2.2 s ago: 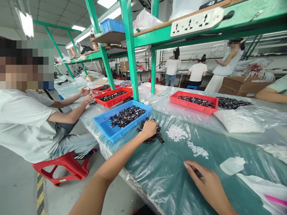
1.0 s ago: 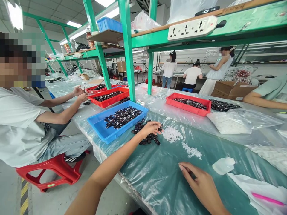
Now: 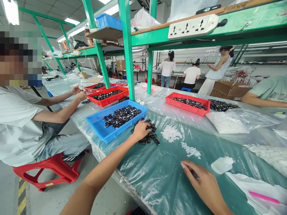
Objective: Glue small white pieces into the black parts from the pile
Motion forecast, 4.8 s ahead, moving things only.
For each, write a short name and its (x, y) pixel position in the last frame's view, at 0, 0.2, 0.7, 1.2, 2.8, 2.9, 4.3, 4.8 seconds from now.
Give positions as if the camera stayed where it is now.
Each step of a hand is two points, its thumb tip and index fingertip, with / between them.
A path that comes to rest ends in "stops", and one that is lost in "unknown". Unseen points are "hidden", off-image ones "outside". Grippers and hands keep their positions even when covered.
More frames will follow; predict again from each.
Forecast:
small black plastic part: hidden hidden hidden (171, 133) (175, 141) (175, 142) (185, 158) (184, 159)
translucent glue bottle: (222, 165) (222, 165) (222, 165) (222, 165) (222, 165) (222, 165) (219, 168) (213, 168)
left hand: (151, 130)/(151, 127) (152, 134)/(155, 133) (157, 137)/(157, 137) (174, 128)/(172, 130) (174, 135)/(179, 142) (174, 136)/(180, 143) (188, 166)/(191, 159) (188, 166)/(190, 159)

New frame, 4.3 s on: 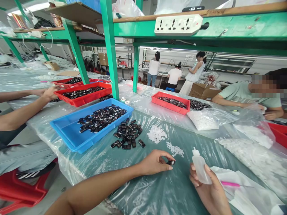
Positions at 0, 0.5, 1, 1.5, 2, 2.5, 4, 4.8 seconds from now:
translucent glue bottle: (201, 168) (195, 168) (195, 170) (196, 171) (195, 175) stops
right hand: (204, 165)/(196, 163) (202, 164)/(192, 162) (195, 169)/(190, 162) (194, 172)/(192, 164) (189, 176)/(191, 167) stops

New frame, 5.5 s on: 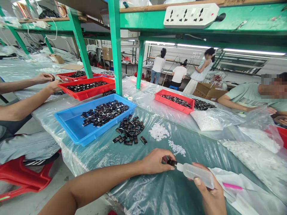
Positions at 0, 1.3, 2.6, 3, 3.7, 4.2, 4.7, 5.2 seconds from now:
small black plastic part: (171, 162) (171, 161) (172, 163) (172, 163) (172, 162) (174, 170) (176, 170) (174, 164)
translucent glue bottle: (197, 174) (203, 173) (198, 176) (200, 176) (210, 164) (206, 164) stops
left hand: (175, 171)/(177, 164) (176, 169)/(177, 162) (176, 173)/(176, 165) (176, 172)/(177, 164) (177, 172)/(178, 166) (177, 180)/(180, 172) (178, 178)/(184, 171) (176, 169)/(179, 166)
right hand: (193, 176)/(193, 166) (203, 174)/(198, 163) (192, 177)/(194, 167) (196, 176)/(197, 167) (204, 165)/(208, 157) unknown

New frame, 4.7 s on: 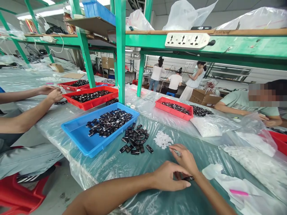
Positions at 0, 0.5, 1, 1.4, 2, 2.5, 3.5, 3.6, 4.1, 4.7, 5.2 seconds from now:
small black plastic part: (187, 178) (185, 172) (181, 164) (181, 165) (179, 162) (175, 156) (178, 162) (177, 162) (179, 163) (181, 165) (183, 168)
small white piece: hidden hidden (185, 163) (186, 164) (183, 160) (183, 161) (182, 162) (182, 162) (185, 163) (186, 165) (187, 169)
left hand: (191, 186)/(194, 178) (188, 177)/(190, 174) (186, 168)/(186, 172) (186, 169)/(186, 172) (186, 164)/(185, 173) (183, 159)/(182, 163) (186, 166)/(186, 167) (186, 166)/(186, 167) (187, 168)/(186, 169) (188, 169)/(187, 173) (187, 170)/(188, 176)
right hand: (173, 150)/(168, 148) (174, 149)/(174, 149) (190, 169)/(187, 162) (189, 171)/(187, 164) (186, 170)/(183, 160) (189, 165)/(184, 160) (188, 165)/(184, 160) (189, 165)/(185, 161) (189, 165)/(187, 165) (192, 167)/(188, 160) (192, 170)/(187, 165)

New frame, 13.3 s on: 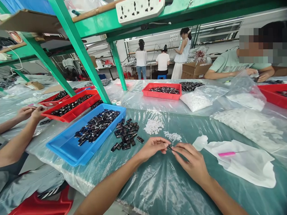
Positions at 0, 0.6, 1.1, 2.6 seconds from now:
translucent glue bottle: (200, 142) (200, 142) (200, 142) (186, 148)
small black plastic part: (170, 146) (165, 144) (162, 143) (165, 147)
left hand: (168, 144)/(171, 144) (165, 140)/(169, 144) (170, 149)/(169, 145) (171, 152)/(169, 147)
right hand: (176, 154)/(172, 149) (194, 141)/(199, 131) (198, 145)/(200, 140) (186, 145)/(185, 147)

